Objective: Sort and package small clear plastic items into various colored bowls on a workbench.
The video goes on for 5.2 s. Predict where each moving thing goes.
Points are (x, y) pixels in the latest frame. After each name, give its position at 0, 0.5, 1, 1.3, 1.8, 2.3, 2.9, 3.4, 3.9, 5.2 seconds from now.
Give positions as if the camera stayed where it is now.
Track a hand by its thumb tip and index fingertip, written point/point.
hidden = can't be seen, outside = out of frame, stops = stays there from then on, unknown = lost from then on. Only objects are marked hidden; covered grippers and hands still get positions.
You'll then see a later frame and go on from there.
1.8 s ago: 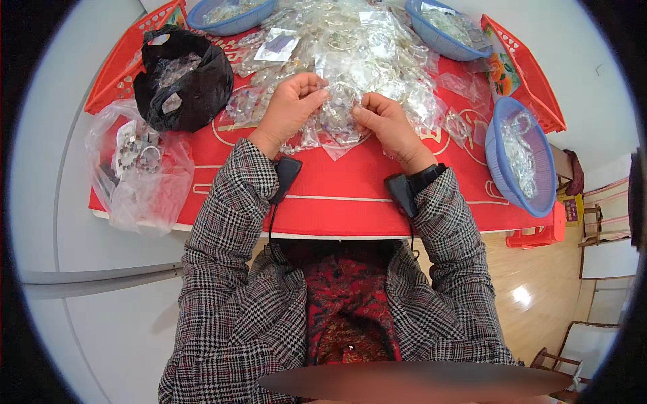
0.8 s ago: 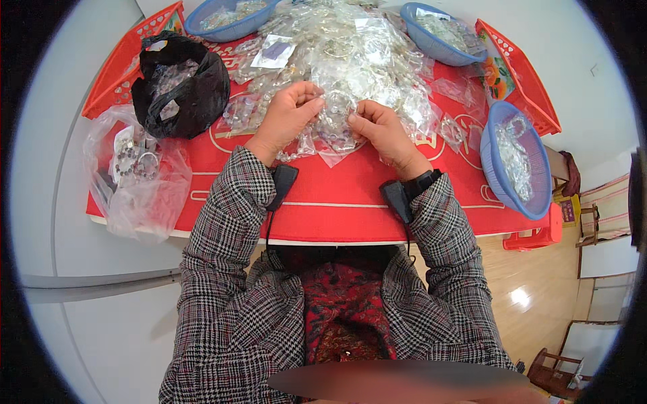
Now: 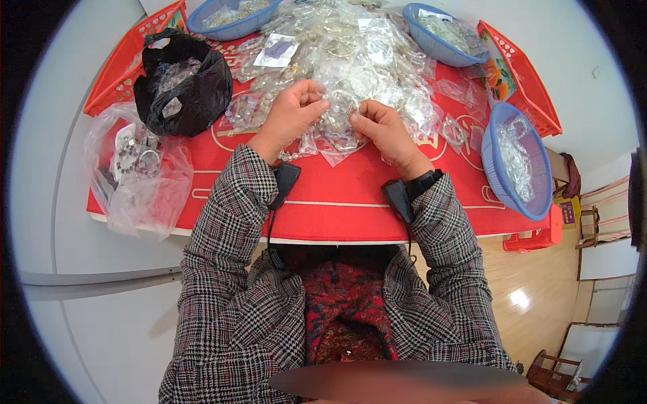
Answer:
bagged silver bangle: (341, 109) (341, 109) (273, 97) (282, 100) hidden hidden hidden hidden hidden hidden
bagged bracelet with dark beads: hidden hidden (341, 131) (341, 131) (332, 122) (310, 110) (318, 101) (326, 113) (315, 120) (330, 113)
left hand: (327, 103)/(326, 94) (327, 103)/(325, 90) (261, 89)/(246, 77) (287, 116)/(264, 79) (316, 110)/(307, 88) (293, 86)/(290, 81) (289, 77)/(291, 75) (310, 101)/(309, 97) (303, 103)/(306, 99) (309, 100)/(312, 97)
right hand: (352, 118)/(351, 121) (356, 111)/(355, 117) (396, 91)/(405, 83) (397, 93)/(407, 81) (356, 120)/(353, 105) (331, 171)/(315, 153) (331, 94)/(325, 99) (341, 92)/(336, 94) (334, 103)/(329, 108) (353, 90)/(344, 97)

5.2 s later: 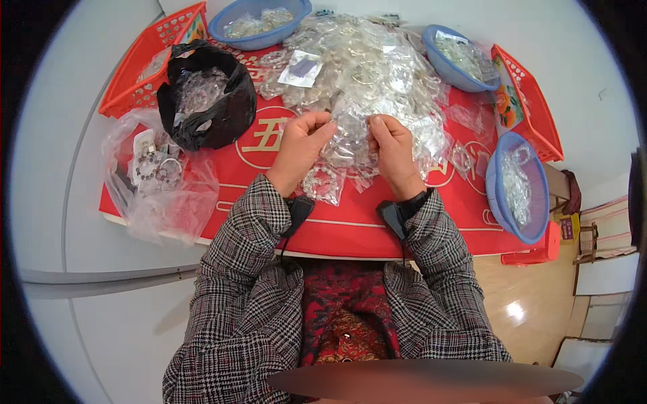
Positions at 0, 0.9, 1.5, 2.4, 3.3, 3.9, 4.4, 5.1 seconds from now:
bagged bracelet with dark beads: (350, 137) (445, 63) hidden hidden hidden hidden hidden hidden
left hand: (333, 127)/(335, 123) (318, 111)/(324, 118) outside/(451, 309) (256, 118)/(332, 96) (318, 110)/(382, 109) (351, 125)/(402, 131) (410, 133)/(433, 150) (354, 53)/(381, 69)
right hand: (374, 119)/(365, 125) (444, 58)/(439, 65) (395, 121)/(388, 119) (391, 124)/(386, 122) (387, 126)/(381, 126) (386, 128)/(380, 127) (386, 128)/(380, 126) (341, 185)/(338, 177)

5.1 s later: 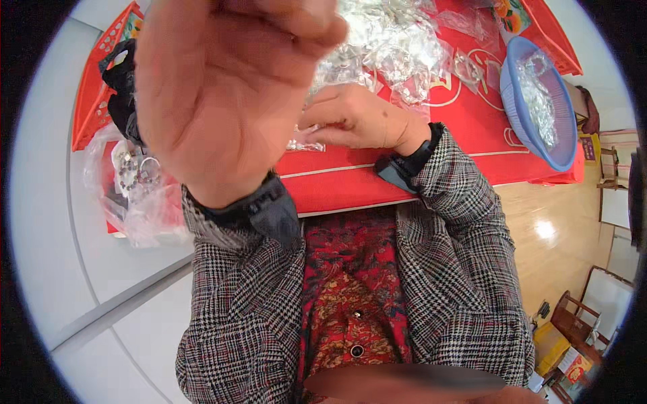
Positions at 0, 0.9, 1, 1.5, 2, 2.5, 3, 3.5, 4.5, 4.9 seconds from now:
bagged white bead bracelet: (306, 137) (311, 143) (313, 140) (308, 78) (306, 84) (303, 72) (296, 76) (304, 95) (300, 96) (278, 73)
left hand: outside (305, 139)/(290, 126) (305, 129)/(293, 120) (275, 73)/(276, 65) (272, 76)/(278, 74) (277, 76)/(282, 76) (267, 76)/(272, 70) (268, 75)/(279, 75) (273, 75)/(279, 79) (242, 69)/(248, 73)
right hand: (312, 130)/(307, 121) (325, 129)/(328, 120) (322, 121)/(326, 115) (334, 69)/(341, 69) (331, 68)/(334, 80) (327, 73)/(330, 88) (319, 89)/(331, 100) (319, 96)/(338, 102) (318, 95)/(324, 96) (391, 48)/(394, 24)

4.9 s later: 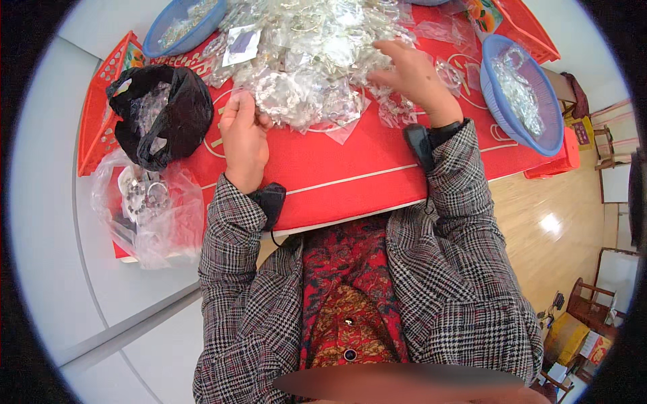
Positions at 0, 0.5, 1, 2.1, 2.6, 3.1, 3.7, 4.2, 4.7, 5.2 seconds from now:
bagged white bead bracelet: (278, 96) (281, 95) (294, 101) (305, 93) (312, 100) (311, 92) hidden hidden hidden hidden
bagged silver bracelet: hidden hidden hidden (349, 86) (335, 139) (335, 139) (335, 139) (339, 133) (336, 102) (332, 110)
left hand: (246, 93)/(252, 96) (248, 93)/(254, 95) (259, 95)/(263, 97) (291, 99)/(286, 89) (289, 106)/(294, 108) (271, 97)/(278, 103) (268, 96)/(277, 102) (271, 87)/(281, 90) (274, 87)/(283, 90) (310, 108)/(309, 99)
right hand: (378, 65)/(378, 43) (359, 70)/(344, 45) (375, 83)/(358, 48) (356, 68)/(345, 56) (340, 86)/(335, 82) (345, 83)/(344, 90) (412, 41)/(408, 38) (348, 140)/(332, 130) (346, 99)/(340, 93) (340, 99)/(339, 100)

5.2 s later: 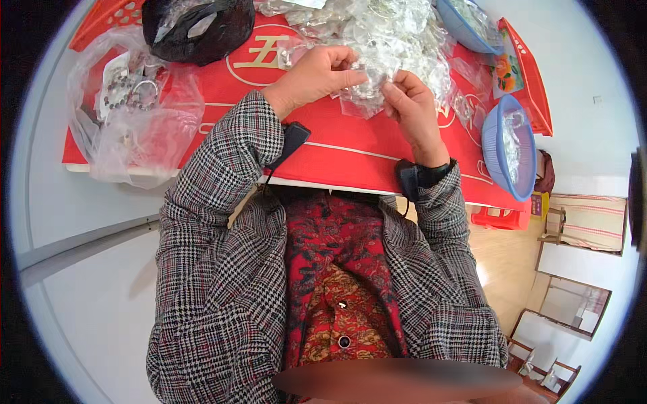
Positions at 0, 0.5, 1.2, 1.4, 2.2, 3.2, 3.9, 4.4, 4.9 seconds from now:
bagged silver bracelet: (368, 89) (364, 70) hidden hidden hidden hidden hidden hidden hidden
white packet with purple card: outside outside outside outside (367, 34) (345, 42) stops
translucent plastic bag of jewelry: (133, 106) (133, 106) (133, 106) (133, 106) (133, 106) (133, 106) (124, 102) (132, 66) (144, 70)
black plastic bag of jewelry: (198, 27) (198, 27) (198, 27) (198, 27) (198, 27) (198, 27) (198, 27) outside outside
left hand: (362, 76)/(361, 69) (352, 67)/(348, 57) (346, 63)/(337, 48) (345, 63)/(338, 50) (347, 62)/(341, 58) (354, 63)/(344, 61) (186, 137)/(152, 106) (212, 29)/(207, 30) (87, 137)/(73, 137)
right hand: (390, 82)/(387, 83) (414, 42)/(409, 37) outside outside (417, 11)/(397, 0) (358, 9)/(341, 4) (424, 81)/(432, 56) (427, 81)/(431, 62) (428, 84)/(431, 64)

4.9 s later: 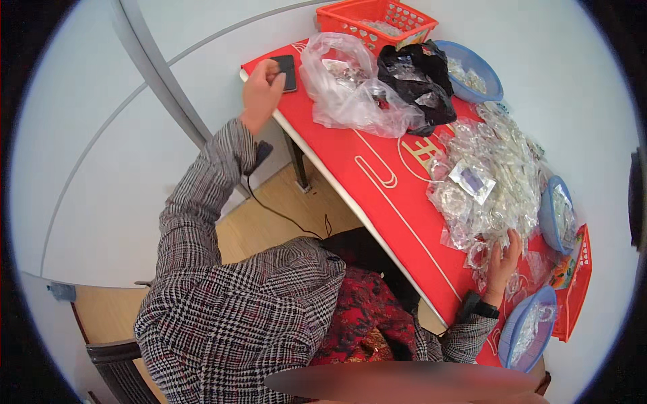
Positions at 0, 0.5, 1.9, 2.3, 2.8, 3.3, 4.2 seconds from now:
left hand: (290, 79)/(280, 67) (297, 77)/(269, 59) stops

